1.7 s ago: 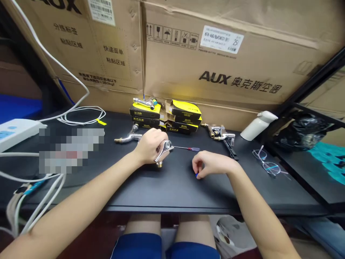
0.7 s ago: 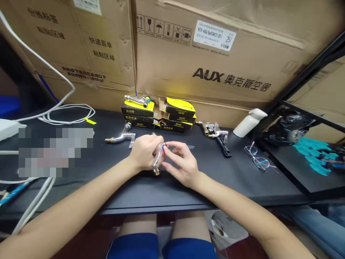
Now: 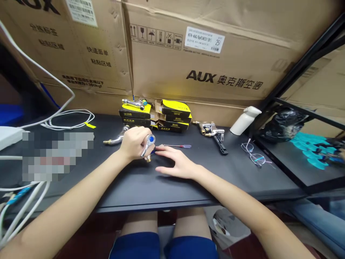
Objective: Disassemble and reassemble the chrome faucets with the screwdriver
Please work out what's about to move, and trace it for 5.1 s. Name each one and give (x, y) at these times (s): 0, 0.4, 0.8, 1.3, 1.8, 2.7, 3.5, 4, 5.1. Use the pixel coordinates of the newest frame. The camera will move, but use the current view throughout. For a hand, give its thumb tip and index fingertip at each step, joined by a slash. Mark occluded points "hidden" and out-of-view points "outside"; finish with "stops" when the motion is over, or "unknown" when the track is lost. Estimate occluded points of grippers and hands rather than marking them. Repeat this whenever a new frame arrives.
chrome faucet with lever handle: (148, 147) (148, 142) (155, 145) (171, 167) (172, 141) (164, 139) (166, 139) (167, 139) (161, 137)
black utility knife: (220, 145) (220, 145) (220, 145) (226, 154) (207, 136) (188, 144) (191, 144) (190, 145) (194, 144)
small red-handled screwdriver: (181, 146) (181, 141) (191, 140) stops
small blue faucet cap: (151, 139) (147, 132) (156, 137) (174, 159) (177, 137) (172, 136) (174, 137) (173, 153) (173, 153)
left hand: (151, 142)/(150, 142) (150, 135)/(148, 134) (162, 141)/(156, 138) (180, 166)/(175, 154) (174, 140)/(177, 137) (165, 137)/(168, 134) (166, 138)/(170, 135) (166, 138)/(172, 135) unknown
right hand: (158, 169)/(154, 155) (185, 141)/(182, 140) (218, 136)/(220, 137) (227, 157)/(231, 155) (205, 137)/(203, 136) (189, 148)/(185, 145) (192, 149)/(191, 152) (191, 149)/(189, 150) (195, 148)/(192, 148)

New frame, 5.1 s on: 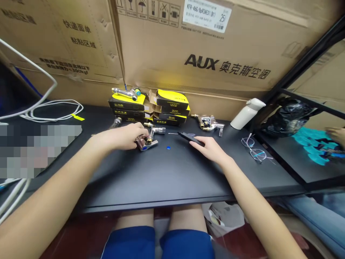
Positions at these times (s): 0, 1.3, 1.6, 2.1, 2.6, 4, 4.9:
chrome faucet with lever handle: hidden (160, 133) (160, 132) (161, 132) (139, 129) (128, 134) (128, 134)
long chrome faucet with lever handle: (115, 124) (115, 124) (115, 124) (115, 124) (115, 124) (129, 123) (159, 138)
small blue faucet cap: hidden (169, 135) (170, 135) (168, 143) (167, 152) stops
right hand: (192, 143)/(189, 143) (188, 145)/(184, 142) (188, 144)/(184, 142) (187, 145)/(187, 149) (189, 143)/(188, 145) (190, 143)/(187, 141) (186, 147)/(188, 152)

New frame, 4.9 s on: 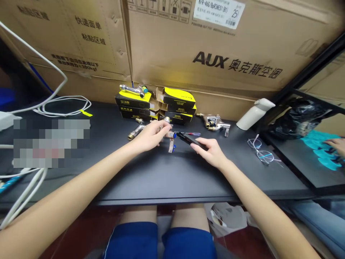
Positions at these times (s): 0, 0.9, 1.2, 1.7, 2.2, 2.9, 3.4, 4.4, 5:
long chrome faucet with lever handle: (167, 135) (167, 137) (165, 135) (167, 137) (165, 136) (158, 129) (131, 133) (116, 132) (115, 129)
small blue faucet cap: (175, 135) (175, 137) (173, 135) (175, 137) (174, 137) (161, 148) stops
left hand: (173, 127)/(171, 131) (172, 130)/(171, 132) (170, 128)/(168, 129) (172, 130)/(171, 131) (171, 129)/(170, 131) (159, 122)/(161, 126) (134, 124)/(132, 129) (129, 123)/(126, 122) (133, 127)/(131, 123)
right hand: (192, 146)/(194, 150) (192, 146)/(198, 153) (193, 146)/(198, 153) (192, 147)/(195, 152) (193, 147)/(197, 152) (196, 143)/(197, 148) (195, 145)/(195, 144) (209, 130)/(208, 131) (206, 125)/(208, 123)

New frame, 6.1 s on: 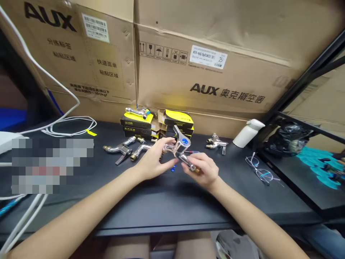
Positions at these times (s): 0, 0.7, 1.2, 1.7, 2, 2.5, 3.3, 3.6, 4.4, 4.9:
chrome faucet with lever handle: (180, 149) (172, 147) (160, 148) stops
black utility knife: (195, 163) (195, 163) (190, 160) (188, 155) (185, 157) (186, 163) (189, 164) (189, 163) (186, 163) (192, 162)
small blue faucet cap: (185, 142) (176, 145) (171, 147) stops
left hand: (173, 158)/(174, 142) (168, 139)/(171, 143) (167, 142)/(166, 143) (165, 144)/(166, 143) (165, 143)/(166, 144) (166, 144)/(167, 144) (167, 146)/(165, 145) stops
right hand: (184, 165)/(186, 160) (174, 168)/(175, 157) (188, 160)/(192, 161) (184, 158)/(183, 150) (186, 155)/(180, 161) (185, 155)/(182, 167) (185, 152)/(176, 159) (185, 150)/(176, 155) (185, 152)/(182, 166) (186, 151)/(177, 159)

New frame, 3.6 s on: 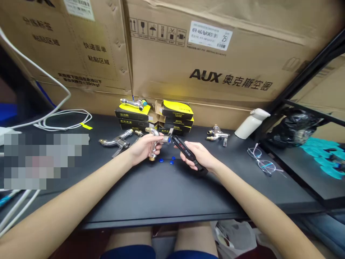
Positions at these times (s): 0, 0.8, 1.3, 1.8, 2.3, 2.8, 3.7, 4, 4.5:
right hand: (184, 142)/(175, 147) (184, 143)/(181, 158) (185, 143)/(176, 151) (184, 143)/(174, 150) (184, 143)/(175, 150) (184, 143)/(174, 150) (182, 143)/(173, 151) (183, 144)/(174, 153) (184, 142)/(174, 150)

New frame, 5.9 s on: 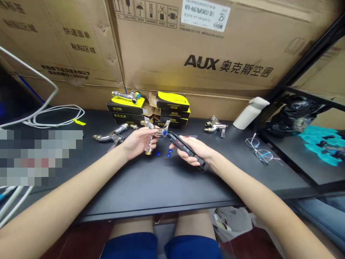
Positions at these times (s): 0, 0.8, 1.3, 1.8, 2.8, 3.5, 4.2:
chrome faucet with lever handle: (152, 133) (152, 133) (153, 133) (152, 132) (153, 132) (152, 132) (129, 116)
black utility knife: (187, 150) (186, 149) (184, 149) (187, 150) (183, 150) (188, 150) (182, 141)
small blue faucet cap: (164, 133) (165, 132) (165, 133) (165, 132) (166, 131) (167, 138) (171, 151)
left hand: (159, 132)/(160, 130) (159, 132)/(160, 131) (160, 133)/(160, 131) (158, 132)/(159, 129) (161, 133)/(160, 130) (158, 131)/(158, 129) (133, 111)/(132, 119)
right hand: (178, 137)/(169, 147) (179, 134)/(170, 144) (179, 135)/(169, 144) (178, 137)/(169, 146) (178, 136)/(169, 144) (180, 134)/(171, 144) (178, 145)/(178, 141)

